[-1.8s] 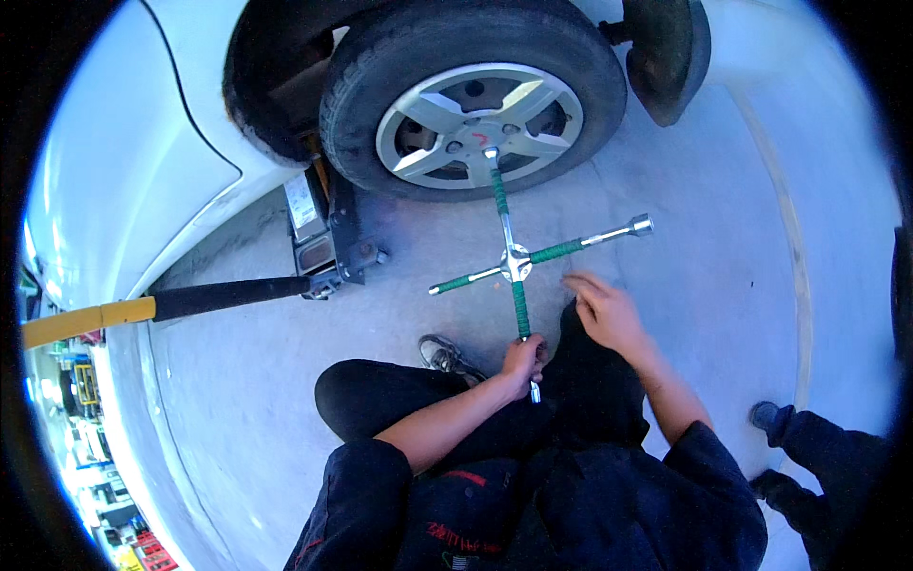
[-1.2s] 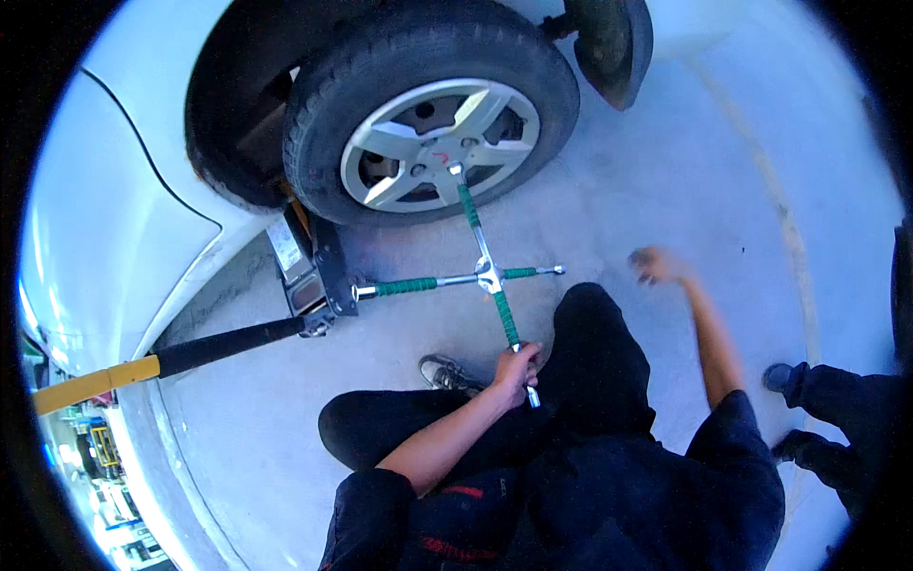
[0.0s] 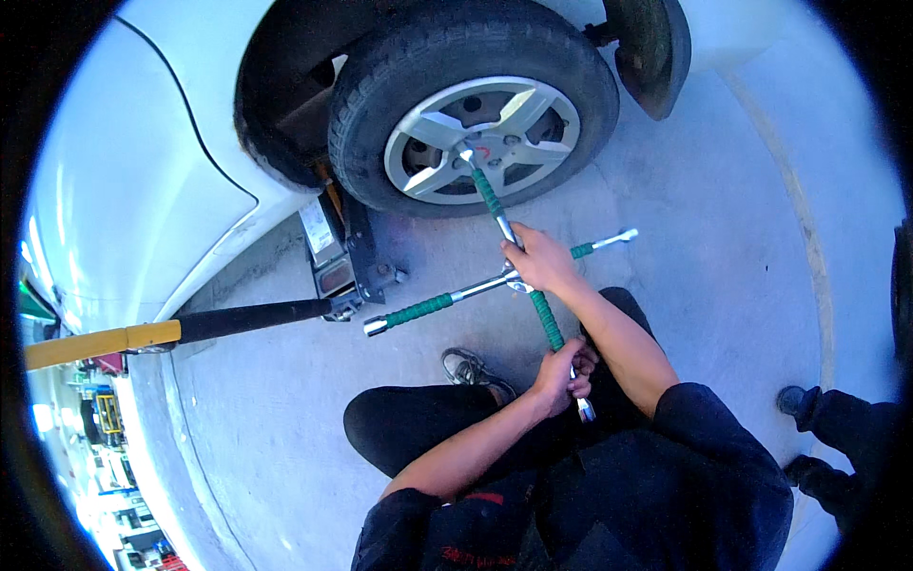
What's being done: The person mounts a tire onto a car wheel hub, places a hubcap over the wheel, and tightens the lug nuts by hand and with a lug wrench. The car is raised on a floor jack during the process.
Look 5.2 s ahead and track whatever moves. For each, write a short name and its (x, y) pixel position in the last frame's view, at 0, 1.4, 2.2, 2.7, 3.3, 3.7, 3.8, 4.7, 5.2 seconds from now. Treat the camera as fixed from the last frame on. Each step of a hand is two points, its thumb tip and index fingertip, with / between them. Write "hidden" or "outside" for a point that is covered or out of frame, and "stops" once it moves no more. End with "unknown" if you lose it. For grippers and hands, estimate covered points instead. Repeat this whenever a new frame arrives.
chrome cross lug wrench with green grips: (519, 276) (512, 263) (515, 257) (511, 256) (512, 259) (517, 265) (528, 279) (541, 262) (548, 257)
left hand: (581, 341)/(590, 358) (546, 320)/(559, 345) (559, 334)/(558, 339) (550, 335)/(554, 343) (549, 334)/(555, 343) (568, 346)/(565, 352) (576, 353)/(575, 362) (584, 331)/(588, 343) (591, 322)/(591, 330)
right hand: (510, 245)/(516, 233) (563, 283)/(554, 264) (592, 234)/(588, 209) (718, 109)/(714, 85) (603, 165)/(596, 155) (511, 245)/(513, 227) (517, 251)/(517, 233) (583, 253)/(573, 231) (569, 323)/(561, 312)

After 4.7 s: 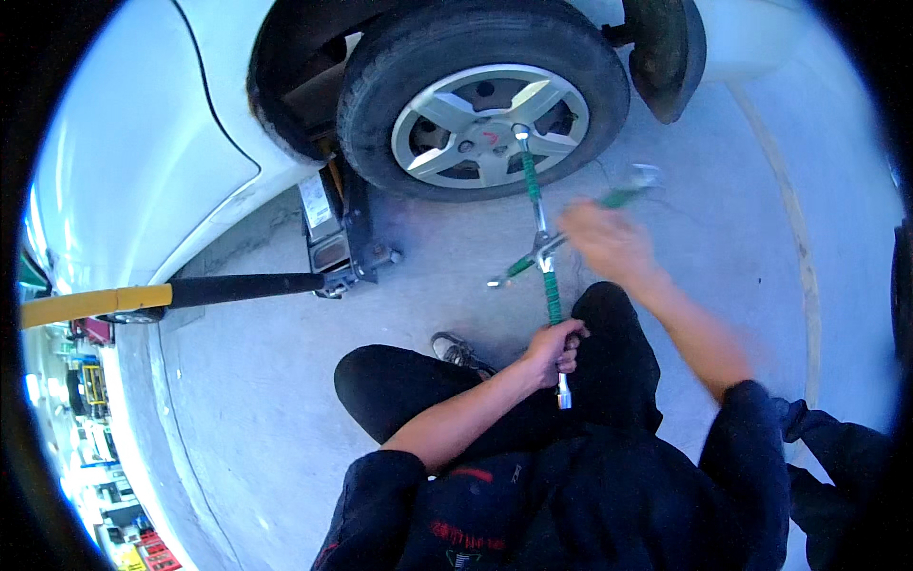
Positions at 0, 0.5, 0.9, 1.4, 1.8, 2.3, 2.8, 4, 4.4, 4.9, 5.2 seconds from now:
chrome cross lug wrench with green grips: (544, 248) (551, 245) (551, 241) (551, 242) (552, 241) (545, 246) (554, 241) (549, 243) (551, 244) (545, 267) (517, 271)
left hand: (580, 322)/(582, 334) (588, 313)/(586, 322) (585, 317)/(584, 330) (582, 318)/(585, 334) (577, 312)/(583, 334) (590, 320)/(592, 337) (586, 323)/(587, 333) (583, 320)/(573, 342) (583, 322)/(575, 338) (587, 341)/(584, 359) (567, 339)/(567, 360)
right hand: (586, 244)/(578, 221) (564, 314)/(556, 303) (592, 385)/(576, 374) (583, 380)/(586, 375) (600, 296)/(596, 267) (640, 242)/(641, 214) (557, 314)/(548, 304) (666, 216)/(661, 203) (599, 229)/(605, 230) (535, 245)/(547, 227) (507, 249)/(515, 234)

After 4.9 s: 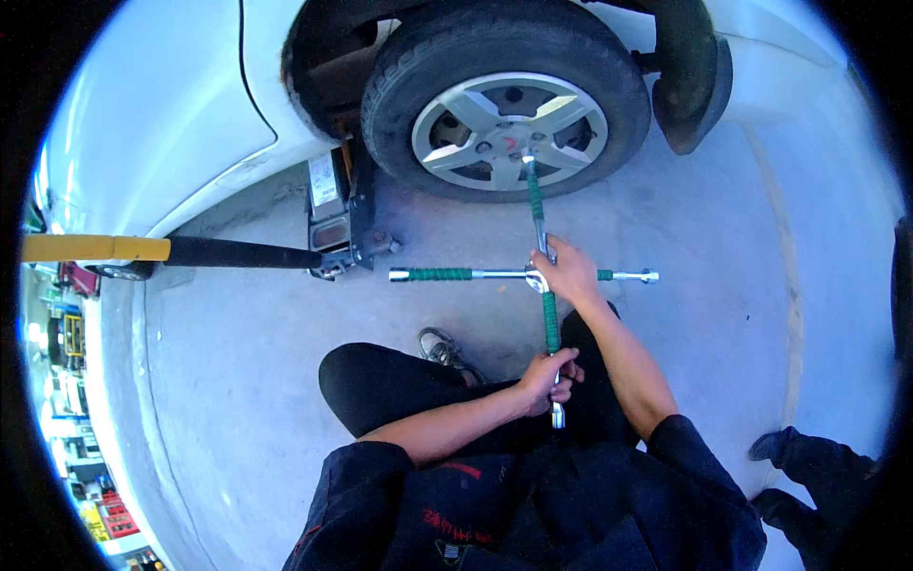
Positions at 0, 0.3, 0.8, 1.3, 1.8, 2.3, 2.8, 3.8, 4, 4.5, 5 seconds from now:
chrome cross lug wrench with green grips: (541, 274) (513, 275) (487, 264) (488, 258) (483, 262) (496, 249) (499, 257) (497, 248) (500, 249) (506, 247) (495, 248)
left hand: (574, 350)/(570, 368) (555, 346)/(553, 366) (511, 330)/(514, 342) (513, 338)/(513, 344) (512, 336)/(510, 342) (522, 321)/(527, 334) (530, 316)/(534, 330) (522, 321)/(522, 330) (522, 318)/(526, 328) (529, 316)/(526, 325) (533, 325)/(522, 322)
right hand: (533, 252)/(546, 236) (506, 253)/(515, 239) (543, 267)/(541, 228) (527, 327)/(517, 322) (558, 322)/(554, 315) (569, 314)/(563, 310) (446, 273)/(411, 263) (560, 308)/(555, 299) (545, 292)/(540, 272) (553, 283)/(553, 240) (511, 325)/(513, 302)

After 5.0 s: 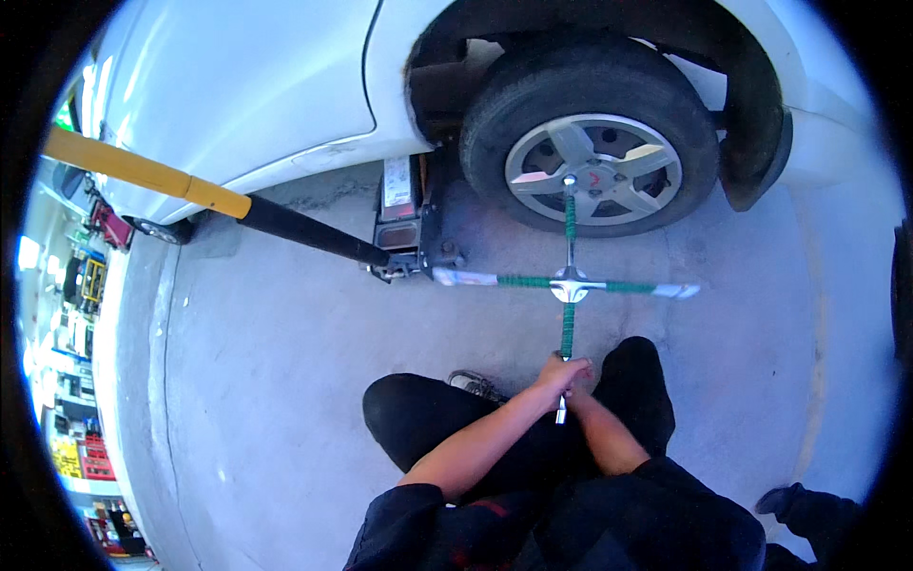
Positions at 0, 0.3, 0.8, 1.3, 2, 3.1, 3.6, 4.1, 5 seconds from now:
chrome cross lug wrench with green grips: (569, 284) (575, 283) (565, 279) (579, 286) (576, 287) (572, 283) (597, 315) (596, 299) (601, 296)
left hand: (594, 361)/(581, 357) (587, 358)/(571, 350) (578, 349)/(572, 344) (591, 361)/(581, 352) (579, 357)/(571, 351) (584, 356)/(578, 356) (600, 382)/(598, 381) (608, 365)/(605, 367) (611, 356)/(603, 361)
right hand: (563, 359)/(568, 338) (588, 356)/(583, 346) (565, 335)/(554, 320) (609, 260)/(611, 259) (574, 272)/(597, 272) (641, 249)/(653, 263) (640, 300)/(664, 306) (644, 287)/(668, 294) (728, 189)/(723, 170)

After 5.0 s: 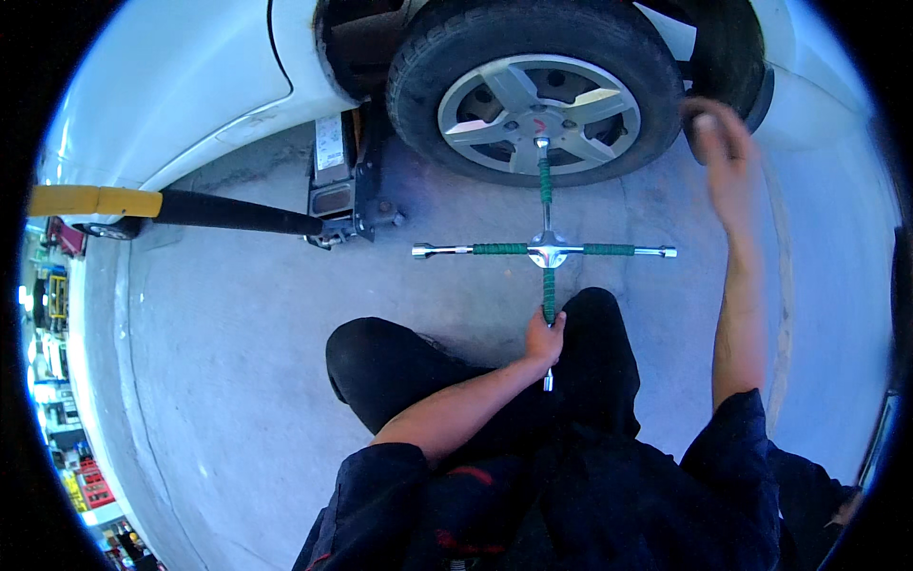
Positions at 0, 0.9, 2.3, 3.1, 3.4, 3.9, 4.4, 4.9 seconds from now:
chrome cross lug wrench with green grips: (548, 250) (570, 245) (558, 255) (545, 233) (547, 230) (550, 229) (545, 232) (538, 233)
left hand: (562, 314)/(554, 319) (584, 318)/(578, 321) (578, 325)/(573, 334) (550, 293)/(559, 310) (550, 293)/(559, 303) (298, 227)/(287, 214) unknown
right hand: (692, 139)/(686, 119) (642, 234)/(656, 248) (559, 237)/(568, 211) (570, 216)/(571, 186) (664, 171)/(660, 173) (621, 215)/(625, 225) (620, 220)/(625, 227) (616, 222)/(621, 227)

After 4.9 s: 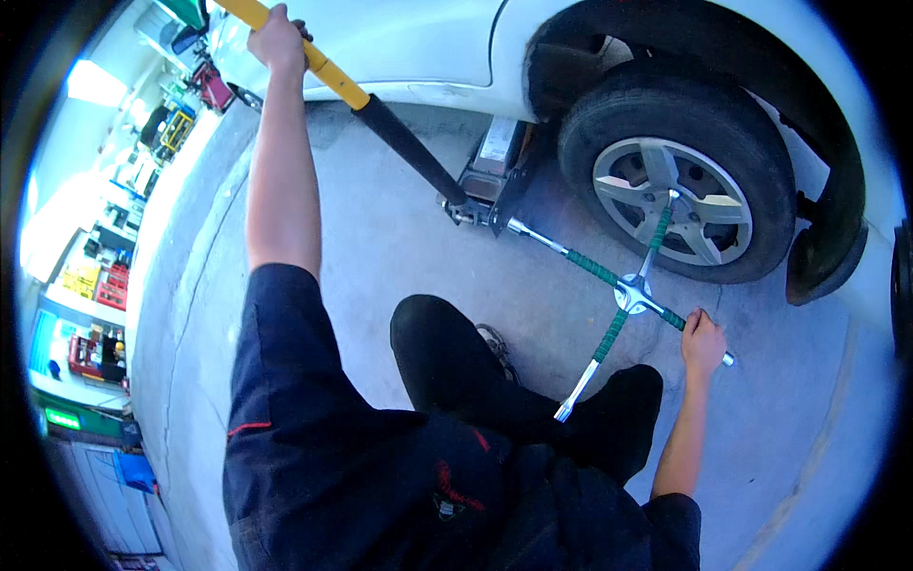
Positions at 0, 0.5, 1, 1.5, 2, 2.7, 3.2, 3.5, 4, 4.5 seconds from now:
floor jack with yellow and black handle: (485, 186) (488, 181) (483, 180) (483, 179) (478, 176) (459, 178) (448, 222) (428, 252) (371, 290) (356, 309)
left hand: (283, 9)/(282, 17) (259, 20)/(252, 30) (266, 20)/outside outside/(270, 6) (299, 17)/(289, 25) (272, 192)/(272, 155) (251, 316)/(245, 283) (185, 304)/(183, 273) (159, 262)/(164, 247) (516, 337)/(522, 318)
right hand: (695, 312)/(698, 320) (695, 310)/(696, 318) (692, 312)/(693, 321) (693, 315)/(695, 323) (695, 315)/(697, 319) (694, 316)/(696, 322) (696, 304)/(699, 310) (692, 309)/(693, 315) (684, 314)/(689, 323) (665, 325)/(685, 338)

